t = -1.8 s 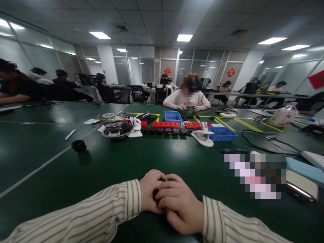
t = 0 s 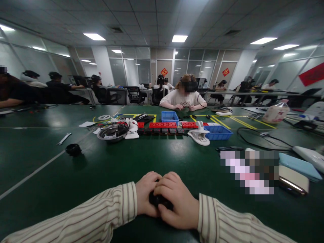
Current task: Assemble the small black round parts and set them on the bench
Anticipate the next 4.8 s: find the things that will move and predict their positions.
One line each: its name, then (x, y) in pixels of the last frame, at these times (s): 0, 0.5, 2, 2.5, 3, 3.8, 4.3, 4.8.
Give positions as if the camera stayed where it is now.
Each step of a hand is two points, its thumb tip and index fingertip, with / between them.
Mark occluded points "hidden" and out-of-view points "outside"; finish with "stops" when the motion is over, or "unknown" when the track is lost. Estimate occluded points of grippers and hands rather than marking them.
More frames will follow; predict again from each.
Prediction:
left hand: (159, 214)/(165, 196) (166, 221)/(168, 180) (161, 216)/(164, 196) (164, 220)/(168, 182) (160, 208)/(164, 187) (164, 214)/(163, 183) (159, 210)/(163, 193) (165, 215)/(164, 182)
right hand: (160, 206)/(154, 201) (166, 202)/(159, 184) (161, 208)/(157, 202) (158, 222)/(154, 196) (156, 198)/(157, 189) (155, 195)/(161, 185) (165, 209)/(155, 209) (150, 207)/(159, 184)

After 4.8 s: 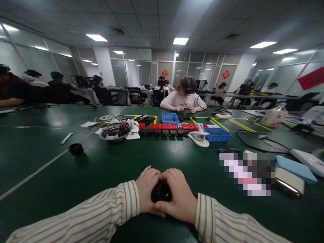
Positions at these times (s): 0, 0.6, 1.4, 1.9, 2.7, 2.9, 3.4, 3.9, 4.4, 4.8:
black round plastic part: (161, 193) (159, 196) (157, 194) (162, 193) (163, 194) (162, 192) (161, 200) (161, 194) (161, 199) (161, 195)
left hand: (165, 214)/(165, 182) (162, 212)/(167, 184) (162, 212)/(164, 191) (165, 211)/(164, 187) (167, 216)/(165, 183) (165, 210)/(164, 187) (164, 215)/(168, 183) (164, 210)/(164, 187) (165, 215)/(169, 187) (162, 211)/(164, 188)
right hand: (152, 204)/(160, 184) (166, 207)/(151, 194) (166, 214)/(158, 216) (154, 199)/(160, 190) (155, 202)/(160, 184) (155, 199)/(161, 188) (164, 210)/(151, 201) (154, 200)/(160, 189) (163, 210)/(151, 199) (158, 199)/(158, 190)

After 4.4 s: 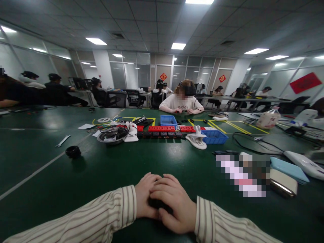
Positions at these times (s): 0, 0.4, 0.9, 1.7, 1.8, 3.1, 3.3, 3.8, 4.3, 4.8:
left hand: (162, 218)/(167, 189) (160, 214)/(163, 191) (163, 219)/(167, 185) (164, 222)/(167, 189) (165, 223)/(168, 186) (162, 219)/(165, 195) (159, 220)/(162, 202) (166, 221)/(163, 192) (159, 219)/(168, 188) (163, 215)/(163, 192)
right hand: (161, 212)/(149, 202) (156, 201)/(156, 192) (156, 215)/(149, 197) (159, 215)/(149, 205) (155, 216)/(150, 196) (156, 201)/(154, 196) (161, 207)/(150, 209) (153, 213)/(159, 195) (164, 217)/(154, 216) (155, 202)/(157, 194)

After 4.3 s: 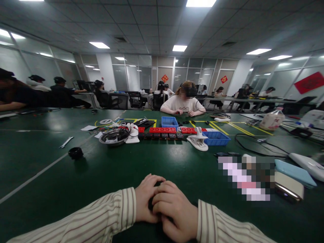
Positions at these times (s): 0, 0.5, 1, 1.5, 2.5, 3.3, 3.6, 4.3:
left hand: (160, 222)/(168, 190) (163, 217)/(164, 194) (161, 221)/(168, 186) (160, 217)/(165, 194) (164, 222)/(163, 194) (161, 222)/(164, 194) (158, 220)/(166, 197) (158, 216)/(161, 199)
right hand: (163, 220)/(154, 219) (155, 204)/(157, 196) (159, 212)/(150, 199) (161, 208)/(155, 200) (158, 202)/(157, 198) (161, 208)/(155, 198) (166, 216)/(149, 208) (163, 209)/(156, 195)

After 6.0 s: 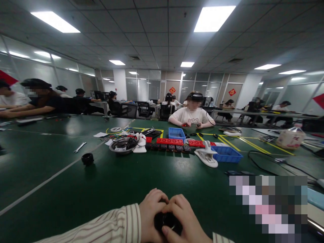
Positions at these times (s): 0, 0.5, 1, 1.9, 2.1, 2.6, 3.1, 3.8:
black round plastic part: (168, 222) (169, 225) (168, 226) (167, 228) (167, 227) (169, 228) (164, 227) (166, 231)
left hand: outside/(169, 217) outside/(176, 203) (162, 240)/(172, 217) (163, 238)/(168, 220) (165, 242)/(169, 225) outside/(171, 214) outside/(173, 218) outside/(170, 226)
right hand: (163, 228)/(163, 215) outside/(167, 196) (164, 231)/(163, 215) (165, 232)/(163, 223) (170, 234)/(163, 232) (165, 234)/(164, 214) outside outside/(161, 231)

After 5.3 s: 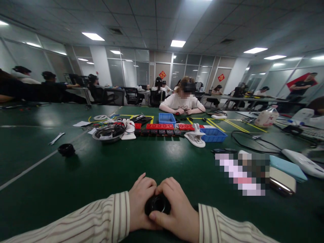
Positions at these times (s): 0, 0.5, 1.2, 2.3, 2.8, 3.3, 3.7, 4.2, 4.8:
black round plastic part: (157, 206) (157, 211) (157, 213) (155, 210) (157, 212) (155, 209) (157, 213) (155, 209) (157, 212)
left hand: (160, 229)/(158, 198) (161, 232)/(166, 199) (157, 232)/(161, 209) (157, 235)/(162, 205) (161, 240)/(162, 199) (158, 236)/(165, 199) (161, 236)/(162, 194) (153, 233)/(164, 204) (162, 239)/(163, 197)
right hand: (149, 215)/(157, 200) (153, 227)/(144, 214) (165, 228)/(153, 221) (151, 229)/(149, 234) (144, 233)/(153, 204) (153, 230)/(150, 234) outside/(149, 200) (158, 229)/(149, 233) (147, 233)/(152, 202)

